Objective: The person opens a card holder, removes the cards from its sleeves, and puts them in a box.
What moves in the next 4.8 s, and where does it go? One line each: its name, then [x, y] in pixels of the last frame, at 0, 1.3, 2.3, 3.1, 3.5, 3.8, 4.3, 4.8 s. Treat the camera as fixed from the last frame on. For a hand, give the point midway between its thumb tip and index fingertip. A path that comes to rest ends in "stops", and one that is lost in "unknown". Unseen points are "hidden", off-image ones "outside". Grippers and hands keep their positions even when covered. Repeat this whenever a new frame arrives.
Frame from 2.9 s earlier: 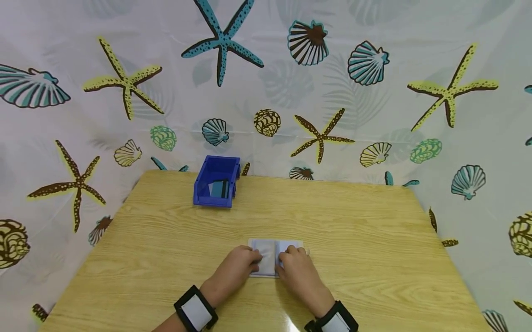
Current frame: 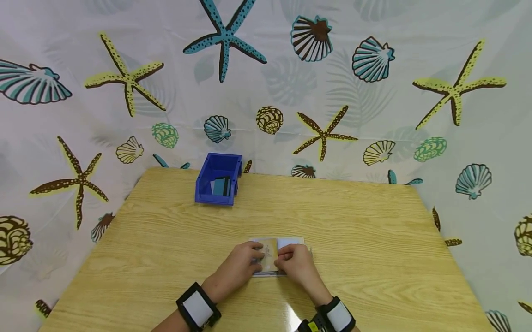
gold card: [269, 255] [277, 240] [213, 183] [225, 183] stops
left hand: [266, 258] [270, 240] [213, 187] [244, 226] [258, 243] stops
right hand: [277, 255] [286, 245] [292, 260] [292, 259] [292, 259] [297, 254] [313, 245] [309, 248]

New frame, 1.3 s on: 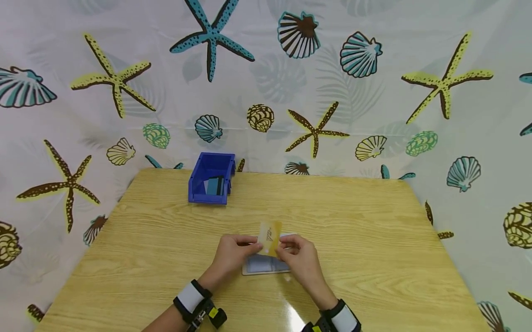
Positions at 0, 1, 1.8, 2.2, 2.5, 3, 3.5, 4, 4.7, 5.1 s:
white card holder: [268, 260] [271, 254] [271, 254] [270, 254] [270, 253] [272, 253] [272, 254] [273, 253] [284, 253] [288, 251]
gold card: [269, 238] [205, 182] [217, 182] stops
left hand: [262, 238] [205, 186] [237, 225] [251, 241] [250, 242] [249, 240] [249, 240] [253, 236] [280, 238] [287, 245]
right hand: [279, 243] [286, 257] [285, 256] [285, 256] [290, 252] [306, 242] [303, 245] stops

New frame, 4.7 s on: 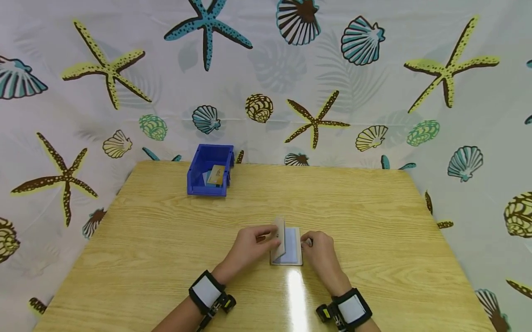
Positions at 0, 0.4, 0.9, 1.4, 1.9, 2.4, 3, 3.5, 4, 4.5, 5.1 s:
left hand: [280, 231] [287, 237] [288, 242] [288, 243] [288, 243] [289, 243] [288, 245] [289, 244] [287, 243] [287, 243] [288, 248]
right hand: [301, 239] [301, 239] [303, 237] [294, 238] [291, 242] [293, 243] [288, 242] [289, 245] stops

